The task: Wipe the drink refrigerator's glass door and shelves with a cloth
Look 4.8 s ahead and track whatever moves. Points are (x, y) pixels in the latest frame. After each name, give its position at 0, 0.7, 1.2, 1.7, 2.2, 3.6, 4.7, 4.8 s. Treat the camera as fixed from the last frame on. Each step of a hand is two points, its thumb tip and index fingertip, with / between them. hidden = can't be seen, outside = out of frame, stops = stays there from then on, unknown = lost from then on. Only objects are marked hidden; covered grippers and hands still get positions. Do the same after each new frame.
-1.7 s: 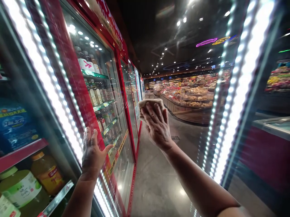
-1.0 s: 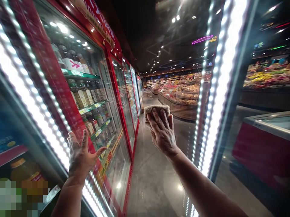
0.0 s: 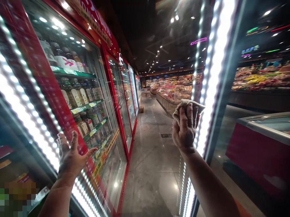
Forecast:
folded beige cleaning cloth: (188, 112) (194, 108) (188, 94) (168, 104) (170, 100) (127, 110) (94, 113) (95, 115)
right hand: (173, 122)/(179, 109) (180, 119)/(185, 105) (177, 109)/(176, 94) (170, 112)/(168, 97) (160, 110)/(156, 97) (127, 121)/(115, 112) (99, 123)/(82, 116) (97, 124)/(79, 117)

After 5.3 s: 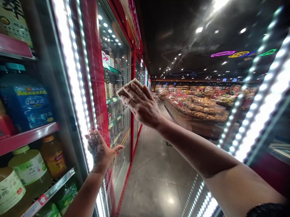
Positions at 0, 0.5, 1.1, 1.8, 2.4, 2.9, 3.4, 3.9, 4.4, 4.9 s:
folded beige cleaning cloth: (130, 91) (115, 95) (107, 104) (97, 114) (95, 91) (111, 99) (127, 96) (133, 107) (162, 104) (178, 98)
left hand: (122, 142)/(94, 130) (117, 142)/(96, 128) (116, 141)/(95, 128) (115, 143)/(95, 128) (115, 142)/(95, 128) (116, 142)/(95, 127) (114, 142)/(102, 126) (117, 142)/(104, 124) (119, 142)/(104, 124) (123, 138)/(104, 123)
right hand: (131, 107)/(114, 100) (118, 112)/(102, 105) (107, 114)/(92, 109) (97, 119)/(86, 115) (98, 102)/(85, 95) (113, 107)/(98, 102) (126, 111)/(111, 105) (137, 117)/(124, 110) (157, 116)/(150, 104) (171, 114)/(166, 102)

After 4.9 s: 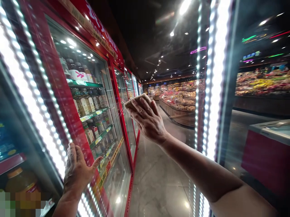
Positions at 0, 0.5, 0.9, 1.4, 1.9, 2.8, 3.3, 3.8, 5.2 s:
folded beige cleaning cloth: (138, 105) (142, 117) (157, 116) (183, 107) (194, 104) (197, 90) (188, 86) (161, 96) (150, 86)
right hand: (137, 121)/(126, 112) (144, 127)/(134, 118) (154, 126)/(147, 116) (172, 119)/(169, 108) (184, 113)/(185, 100) (181, 100)/(184, 85) (173, 101)/(173, 86) (157, 105)/(154, 91) (139, 100)/(136, 87)

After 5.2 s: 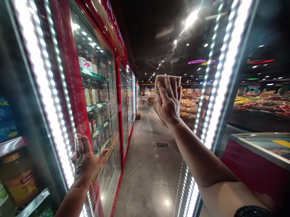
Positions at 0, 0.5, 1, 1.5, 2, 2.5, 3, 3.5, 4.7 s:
folded beige cleaning cloth: (168, 86) (143, 87) (130, 91) (125, 87) (96, 92) (82, 97) (74, 92) (66, 89) (111, 82)
left hand: (104, 145)/(82, 135) (109, 148)/(83, 136) (111, 148)/(84, 133) (111, 147)/(90, 132) (112, 147)/(93, 132) (112, 148)/(92, 132) (110, 148)/(90, 132) stops
right hand: (154, 97)/(153, 85) (137, 98)/(133, 86) (124, 101)/(120, 89) (114, 97)/(110, 85) (95, 103)/(83, 89) (81, 107)/(62, 94) (72, 106)/(54, 93) (71, 99)/(47, 85) (106, 96)/(92, 81)

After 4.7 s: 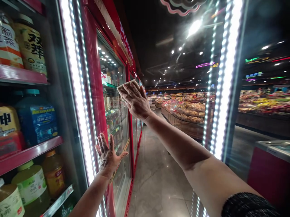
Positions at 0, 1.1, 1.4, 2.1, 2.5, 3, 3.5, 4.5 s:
folded beige cleaning cloth: (129, 90) (155, 88) (161, 92) (164, 98) (175, 99) (198, 91) (207, 86) (210, 76)
left hand: (124, 149)/(109, 134) (134, 147)/(111, 133) (133, 147)/(110, 134) (133, 146)/(117, 131) stops
right hand: (124, 102)/(114, 90) (149, 100)/(142, 89) (155, 101)/(150, 91) (162, 106)/(156, 97) (170, 106)/(165, 96) (185, 99)/(184, 88) (197, 94)/(196, 83) (197, 83)/(196, 73)

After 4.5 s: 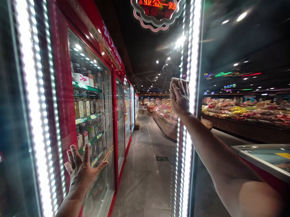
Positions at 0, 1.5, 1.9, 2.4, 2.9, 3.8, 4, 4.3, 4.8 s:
folded beige cleaning cloth: (179, 87) (151, 91) (146, 89) (136, 86) (123, 94) (117, 84) (107, 91) (108, 84) (98, 92)
left hand: (103, 158)/(83, 144) (101, 125)/(88, 110) (101, 126)/(88, 111) (101, 127)/(88, 110) (101, 127)/(88, 110) (101, 127)/(89, 111) (101, 127)/(89, 111) (101, 127)/(88, 111) (95, 125)/(88, 112)
right hand: (169, 93)/(168, 83) (144, 97)/(140, 87) (138, 96)/(134, 85) (131, 96)/(126, 85) (119, 102)/(112, 92) (110, 95)/(102, 82) (105, 100)/(94, 87) (105, 96)/(94, 84) (96, 100)/(83, 89)

